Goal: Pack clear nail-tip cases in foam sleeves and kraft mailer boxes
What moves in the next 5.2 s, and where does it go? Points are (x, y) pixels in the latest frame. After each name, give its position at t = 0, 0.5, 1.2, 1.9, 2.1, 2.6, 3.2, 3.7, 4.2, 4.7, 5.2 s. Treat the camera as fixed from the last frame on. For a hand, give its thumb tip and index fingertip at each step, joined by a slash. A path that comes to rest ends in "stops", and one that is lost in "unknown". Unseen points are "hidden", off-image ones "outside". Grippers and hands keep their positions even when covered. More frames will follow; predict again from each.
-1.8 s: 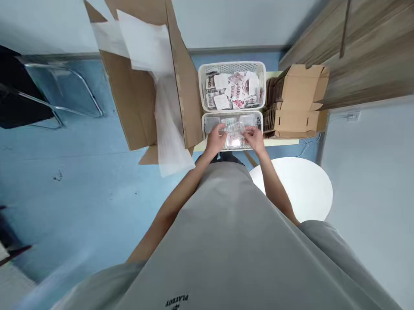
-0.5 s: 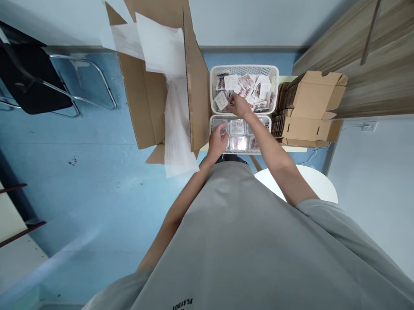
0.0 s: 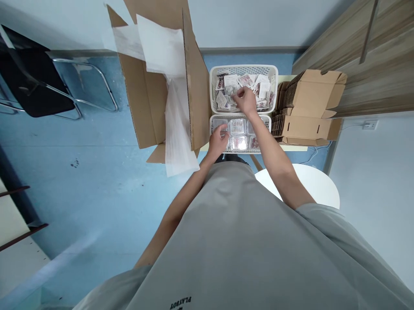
clear hinged case of green nail tips: hidden (250, 133) (240, 133) stops
left hand: (229, 131)/(229, 125) (232, 133)/(234, 126) (230, 132)/(231, 124) (228, 132)/(229, 125) (228, 133)/(228, 127) (227, 135)/(228, 129) (227, 134)/(228, 128) (230, 129)/(231, 121) (238, 123)/(236, 114) stops
right hand: (230, 91)/(235, 93) (252, 127)/(253, 128) (231, 111)/(234, 103) (221, 98)/(223, 89) (224, 94)/(228, 90) (214, 101)/(217, 81) (234, 79)/(237, 74) (243, 90)/(253, 79) (227, 98)/(236, 88) (228, 92)/(246, 86) (227, 99)/(244, 83)

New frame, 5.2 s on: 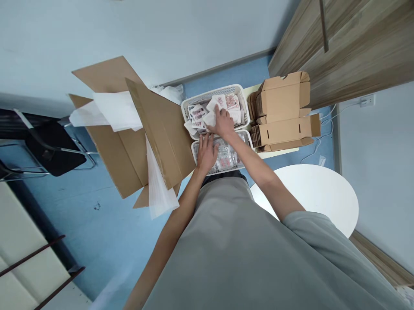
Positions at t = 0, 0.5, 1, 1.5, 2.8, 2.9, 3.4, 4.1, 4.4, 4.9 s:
clear hinged case of green nail tips: (224, 152) (224, 152) (224, 152) (223, 154) (267, 254) (268, 256) (266, 267) (263, 278) (262, 291) (266, 295)
left hand: (217, 144)/(214, 135) (219, 143)/(215, 134) (219, 153)/(217, 144) (226, 160)/(217, 144) (265, 268)/(274, 241) (266, 271)/(275, 243) (262, 281)/(274, 259) (256, 298)/(272, 273) outside/(273, 285) outside/(283, 273)
right hand: (204, 124)/(215, 104) (216, 120)/(223, 101) (221, 125)/(223, 112) (226, 161)/(223, 143) (254, 262)/(271, 242) (256, 263)/(271, 242) (254, 272)/(268, 256) (246, 281)/(264, 266) (244, 294)/(264, 276) (256, 284)/(273, 288)

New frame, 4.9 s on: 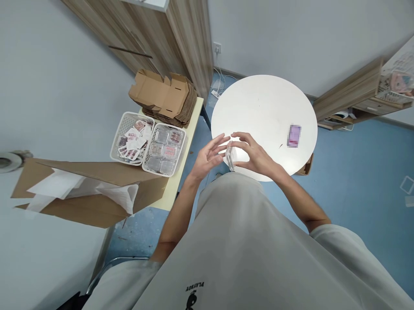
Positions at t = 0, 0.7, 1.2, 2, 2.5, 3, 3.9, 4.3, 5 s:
clear hinged case of green nail tips: (230, 156) (233, 147) (237, 152) (236, 155) (232, 137) (234, 137) (242, 136) (237, 140) (232, 144)
left hand: (223, 158)/(228, 136) (239, 158)/(237, 134) (240, 162)/(244, 139) (237, 165)/(239, 144) (227, 148)/(221, 132) (226, 146)/(226, 139) (245, 154)/(241, 147) (232, 144)/(229, 139) (244, 155)/(241, 147)
right hand: (230, 164)/(225, 146) (233, 157)/(230, 132) (241, 164)/(229, 140) (234, 165)/(233, 138) (256, 122)/(249, 111) (248, 119)/(249, 105) (254, 127)/(238, 125) (251, 128)/(241, 129) (240, 139)/(234, 134)

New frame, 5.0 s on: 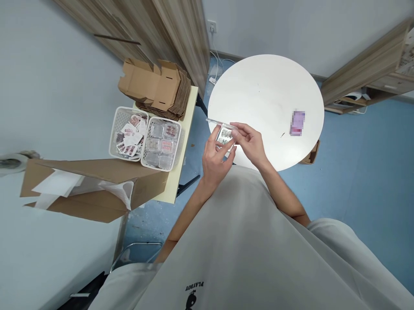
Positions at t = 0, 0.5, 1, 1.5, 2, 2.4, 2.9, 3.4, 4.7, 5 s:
clear hinged case of green nail tips: (225, 137) (233, 135) (232, 135) (235, 133) (239, 129) (246, 128) (250, 125) (238, 123) (230, 129) (230, 129)
long white foam sheet: (122, 191) (122, 191) (122, 191) (122, 191) (122, 191) (122, 191) (122, 191) (122, 191) (117, 194) (109, 204)
left hand: (238, 148)/(235, 139) (223, 146)/(222, 137) (222, 148)/(221, 139) (227, 145)/(225, 137) (228, 138)/(229, 133) (242, 138)/(236, 129) (248, 134)/(238, 128) (230, 136)/(220, 134) (129, 203)/(100, 192) (116, 210)/(101, 197)
right hand: (232, 131)/(227, 125) (248, 118)/(236, 120) (246, 118)/(234, 120) (250, 116)/(238, 117) (255, 121)/(243, 115) (250, 133)/(249, 112) (256, 130)/(255, 110) (238, 127)/(240, 127) (125, 194)/(120, 184) (109, 211)/(105, 216)

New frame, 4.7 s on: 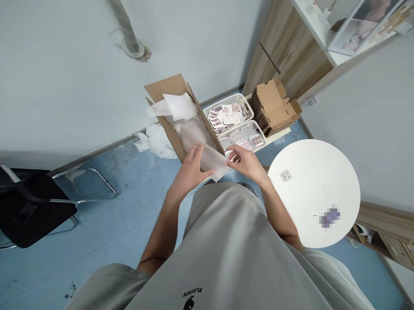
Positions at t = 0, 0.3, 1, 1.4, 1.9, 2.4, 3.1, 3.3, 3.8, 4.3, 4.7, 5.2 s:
long white foam sheet: (206, 152) (204, 157) (306, 192) (327, 201) (319, 194) (308, 181) (305, 182) (305, 181) (310, 181) (304, 179) (304, 181) (307, 182)
left hand: (216, 170)/(207, 143) (209, 167)/(209, 149) (268, 184)/(264, 186) (315, 198)/(306, 198) (318, 206)/(305, 198) (287, 194)/(282, 191) (288, 198)/(286, 197) (286, 197)/(283, 188) (287, 195)/(285, 196) (277, 188)/(275, 186) (278, 178)/(286, 174) (274, 178)/(280, 172)
right hand: (224, 163)/(224, 152) (220, 170)/(217, 171) unknown

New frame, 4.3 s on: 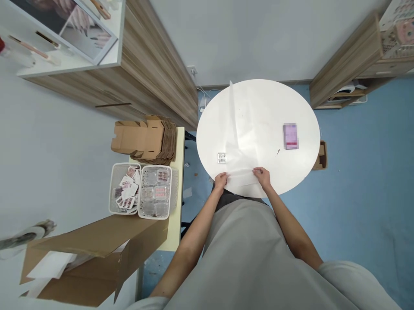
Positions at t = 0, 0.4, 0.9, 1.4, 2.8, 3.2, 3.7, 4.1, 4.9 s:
clear hinged case of green nail tips: (222, 158) (225, 158) (223, 162) (246, 176) hidden hidden hidden hidden hidden
left hand: (230, 174)/(228, 174) (222, 166)/(225, 154) (221, 169)/(222, 158) (243, 183)/(247, 171) (246, 169)/(240, 159) (253, 152)/(247, 150) (240, 147)/(237, 145) (238, 177)/(237, 174) (238, 177)/(235, 177)
right hand: (253, 169)/(254, 171) (259, 171)/(260, 172) (266, 174)/(268, 170) (267, 177)/(268, 177) (241, 185)/(241, 185) (241, 183)/(241, 185) (240, 183)/(240, 185) (238, 184)/(241, 184) (242, 178)/(250, 183)

